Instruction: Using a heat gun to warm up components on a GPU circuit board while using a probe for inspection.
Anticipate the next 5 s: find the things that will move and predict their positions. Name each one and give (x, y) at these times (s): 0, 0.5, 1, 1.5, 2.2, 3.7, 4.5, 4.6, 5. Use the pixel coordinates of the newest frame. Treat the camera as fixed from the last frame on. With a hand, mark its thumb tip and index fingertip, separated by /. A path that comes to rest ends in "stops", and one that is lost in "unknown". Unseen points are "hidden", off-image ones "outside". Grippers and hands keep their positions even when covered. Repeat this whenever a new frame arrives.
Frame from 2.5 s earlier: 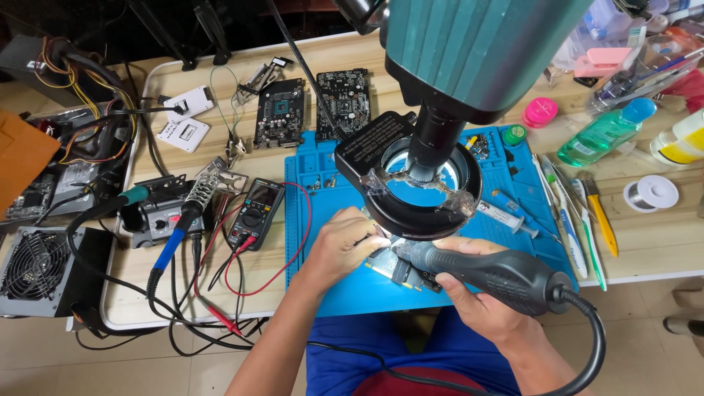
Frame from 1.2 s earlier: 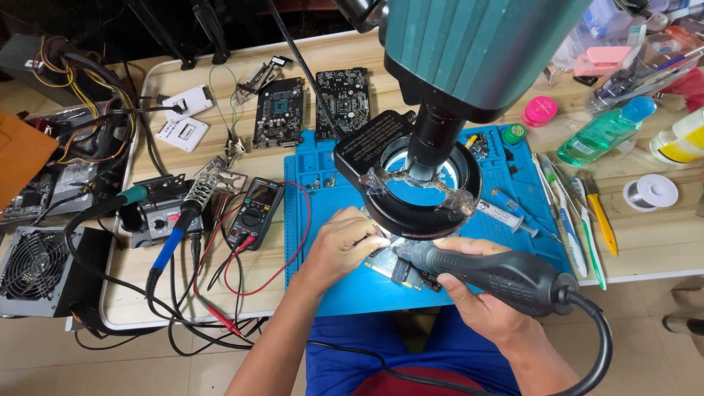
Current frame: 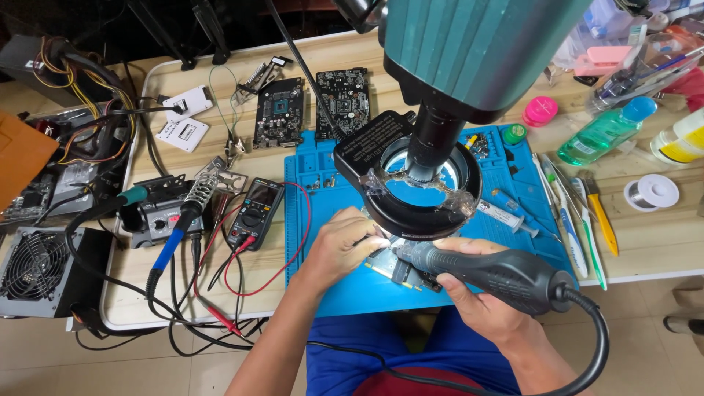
black heat gun: (486, 273) (486, 273) (489, 273) (490, 274) (490, 275) (542, 304) (538, 308) stops
black tweezers: (363, 239) (363, 239) (363, 239) (364, 239) (365, 239) (355, 220) (325, 149) (323, 141) (319, 148)
left hand: (387, 240)/(378, 247) (387, 241)/(378, 247) (387, 241)/(381, 244) (387, 241)/(378, 245) (388, 240)/(379, 245) (371, 225)/(369, 226) (334, 161)/(328, 164) (330, 155)/(326, 161) (329, 141)/(333, 140)
right hand: (441, 278)/(444, 246) (443, 278)/(451, 245) (446, 279)/(455, 246) (446, 279)/(456, 246) (445, 279)/(452, 246) (502, 298)/(543, 290) (499, 303)/(540, 293) stops

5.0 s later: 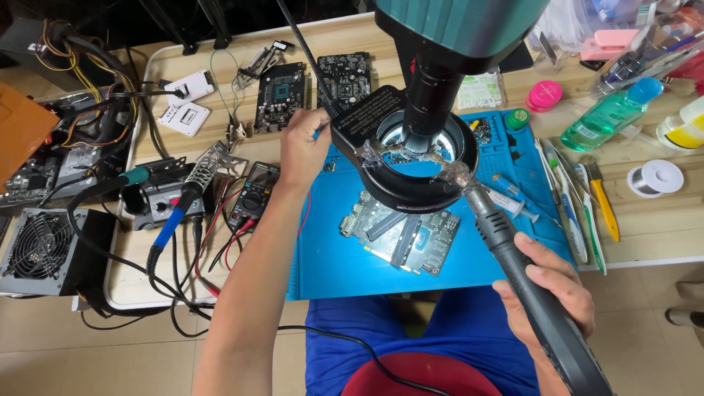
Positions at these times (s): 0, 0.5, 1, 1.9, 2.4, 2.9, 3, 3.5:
black heat gun: (532, 291) (532, 292) (535, 292) (430, 303) (284, 314) outside outside (115, 179)
black tweezers: (319, 132) (323, 133) (315, 110) (319, 237) stops
left hand: (329, 125)/(333, 124) (338, 126)/(335, 130) (325, 126)/(325, 117) (389, 356)/(378, 291) (250, 383)/(266, 356) outside (27, 389)/(5, 355) (130, 230)/(109, 204)
right hand: (492, 284)/(535, 275) (492, 285)/(534, 274) (496, 287)/(539, 279) (413, 300)/(402, 269) (345, 357)/(319, 353) (446, 348)/(436, 338) (444, 350)/(435, 340) (472, 336)/(464, 326)

